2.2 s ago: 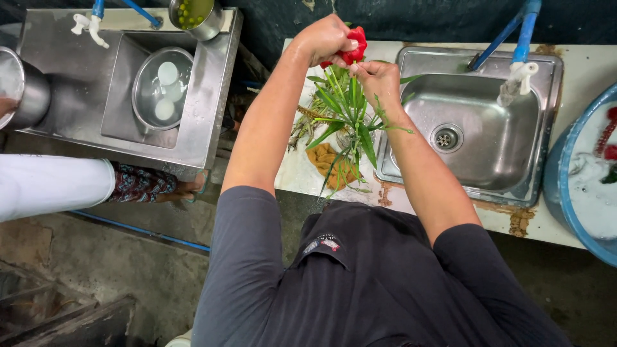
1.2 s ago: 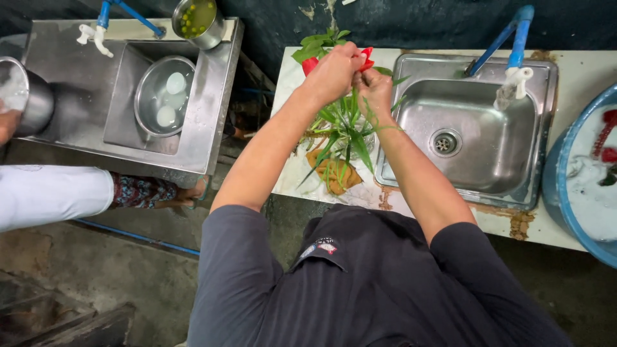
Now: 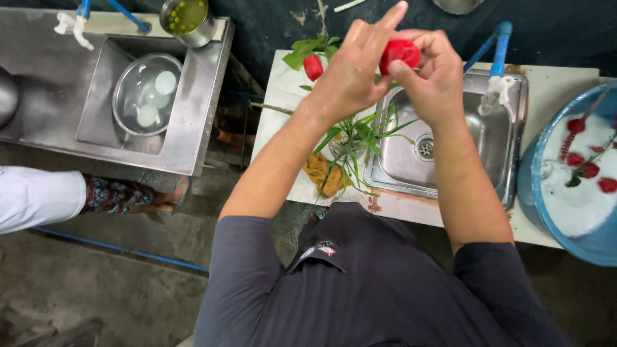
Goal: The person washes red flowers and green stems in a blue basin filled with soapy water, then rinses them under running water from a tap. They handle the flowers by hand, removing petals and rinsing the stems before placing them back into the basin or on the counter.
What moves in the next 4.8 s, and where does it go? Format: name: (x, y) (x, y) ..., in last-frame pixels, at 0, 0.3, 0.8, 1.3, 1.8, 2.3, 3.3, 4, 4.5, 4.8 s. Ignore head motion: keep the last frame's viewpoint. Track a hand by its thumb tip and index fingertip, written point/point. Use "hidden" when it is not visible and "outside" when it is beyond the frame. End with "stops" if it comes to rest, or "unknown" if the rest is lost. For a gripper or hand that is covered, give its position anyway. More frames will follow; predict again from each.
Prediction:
large red flower head: (401, 55) (417, 62) (420, 76) (422, 74) (419, 70) (435, 67) (392, 88) stops
bunch of green stems with a red bud: (351, 133) (351, 133) (351, 133) (351, 133) (347, 112) (349, 115) (343, 103) (324, 113) (329, 111) (331, 112)
left hand: (392, 71)/(398, 7) (419, 87)/(406, 49) (418, 90)/(407, 85) (395, 75)/(394, 65) (330, 87)/(330, 74) (337, 78)/(339, 80) (383, 106)/(377, 110) (381, 103)/(375, 110) (373, 107)/(379, 108) (370, 112)/(375, 109)
right hand: (390, 65)/(408, 54) (434, 60)/(412, 54) (433, 79)/(414, 70) (432, 78)/(420, 64) (430, 67)/(418, 57) (439, 65)/(439, 54) (392, 88)/(390, 83) (388, 95)/(387, 89) (388, 97)/(384, 95) (393, 99)/(385, 94)

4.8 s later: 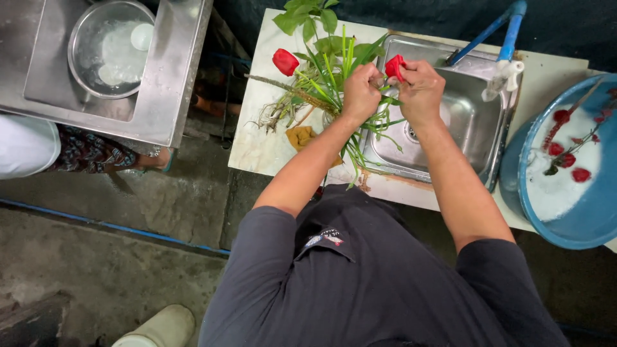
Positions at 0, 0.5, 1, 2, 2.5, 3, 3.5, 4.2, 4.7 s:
large red flower head: (395, 67) (397, 66) (398, 66) (392, 65) (391, 61) (388, 66) (391, 60) (407, 45) (474, 83)
bunch of green stems with a red bud: (335, 87) (339, 86) (340, 83) (338, 81) (334, 78) (331, 78) (329, 77) (328, 76) (347, 94)
left hand: (370, 88)/(378, 86) (370, 89)/(378, 86) (372, 85)/(377, 85) (373, 81)/(377, 81) (370, 80)/(379, 79) (367, 82)/(376, 78) (367, 84)/(378, 52) (366, 79)/(376, 54) (407, 73)/(420, 57)
right hand: (398, 76)/(391, 69) (395, 77)/(394, 68) (394, 74)/(393, 70) (387, 79)/(391, 78) (387, 77)/(389, 75) (383, 83)/(386, 65) (380, 78)/(396, 52) (409, 45)/(412, 25) (493, 74)/(460, 61)

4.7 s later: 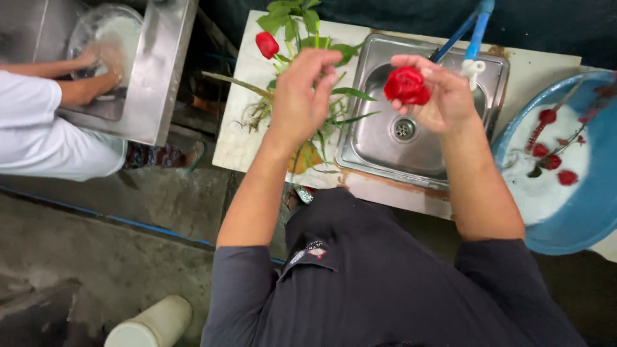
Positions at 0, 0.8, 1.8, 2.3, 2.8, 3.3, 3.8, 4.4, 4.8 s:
large red flower head: (406, 86) (405, 190) (562, 224) outside outside outside outside outside outside
left hand: (333, 77)/(342, 62) (409, 198)/(400, 176) (551, 209)/(558, 203) outside outside outside outside outside outside
right hand: (421, 77)/(393, 64) (403, 204)/(413, 168) (575, 226)/(589, 224) outside outside outside outside outside outside

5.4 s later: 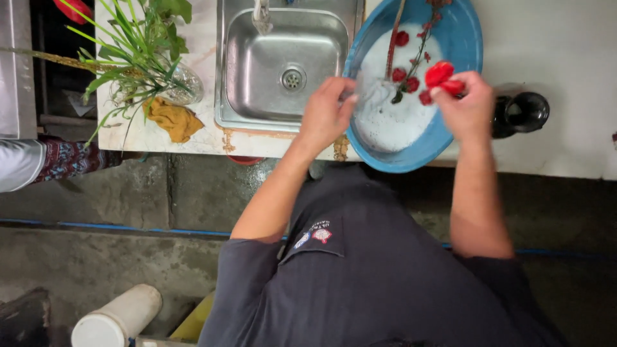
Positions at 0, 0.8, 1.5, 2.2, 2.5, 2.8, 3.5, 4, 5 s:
large red flower head: (443, 79) (418, 99) (328, 105) (262, 100) (248, 62) outside (177, 15) (176, 20) (172, 18)
bunch of green stems with a red bud: (141, 60) (141, 60) (141, 60) (141, 60) (141, 60) (141, 60) (129, 46) (130, 47) (148, 45)
left hand: (354, 98)/(355, 91) (289, 239)/(289, 238) (102, 165)/(114, 165) (77, 3)/outside (62, 7)/outside outside (150, 37)/(147, 35) (152, 38)/(149, 40) (161, 42)/(157, 37)
right hand: (436, 92)/(443, 86) (430, 99)/(417, 82) (338, 108)/(328, 91) (267, 107)/(272, 90) (256, 69)/(256, 51) (206, 15)/outside (183, 19)/(179, 10) (182, 29)/(178, 18) (177, 28)/(176, 21)

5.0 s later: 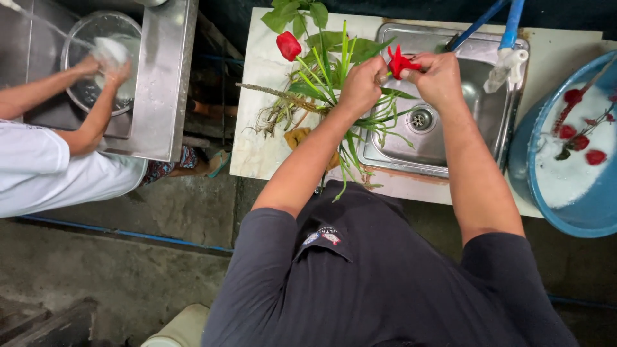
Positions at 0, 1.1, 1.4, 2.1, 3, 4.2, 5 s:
large red flower head: (400, 63) (405, 61) (416, 51) stops
bunch of green stems with a red bud: (339, 82) (340, 77) (337, 77) (353, 86) stops
left hand: (373, 83)/(380, 80) (382, 77)/(389, 77) (377, 78)/(380, 71) (291, 68)/(286, 55) (433, 184)/(438, 179) (518, 111)/(517, 109) (481, 69)/(482, 68)
right hand: (400, 73)/(401, 66) (402, 74)/(404, 61) (429, 55)/(434, 34) (551, 179)/(549, 170) (601, 147)/(587, 152) (555, 122)/(523, 123) (523, 69)/(504, 79)

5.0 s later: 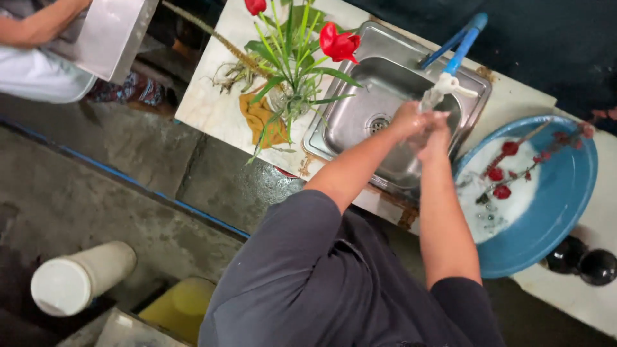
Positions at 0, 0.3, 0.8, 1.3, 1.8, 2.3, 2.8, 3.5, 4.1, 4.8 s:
small red rose head: hidden (398, 117) (390, 118) (383, 119) (417, 119) (402, 166) (379, 247) (293, 315) (385, 240) (367, 172)
white plastic tap handle: (459, 89) (459, 89) (459, 89) (459, 89) (447, 84) stops
left hand: (421, 100)/(423, 100) (423, 97)/(421, 97) (431, 100)/(424, 98) (381, 96)/(384, 99) (416, 89)/(412, 101) (422, 128)/(422, 134) (374, 195)/(376, 173) (297, 239)/(295, 228) (207, 281)/(202, 274) (218, 117)/(221, 110)
right hand: (444, 109)/(426, 113) (398, 84)/(388, 87) (417, 103)/(417, 102) (397, 98)/(396, 91) (455, 98)/(459, 87) (423, 137)/(398, 134) (390, 169)/(365, 176) (319, 205)/(309, 204) (391, 192)/(388, 201) (399, 145)/(377, 151)

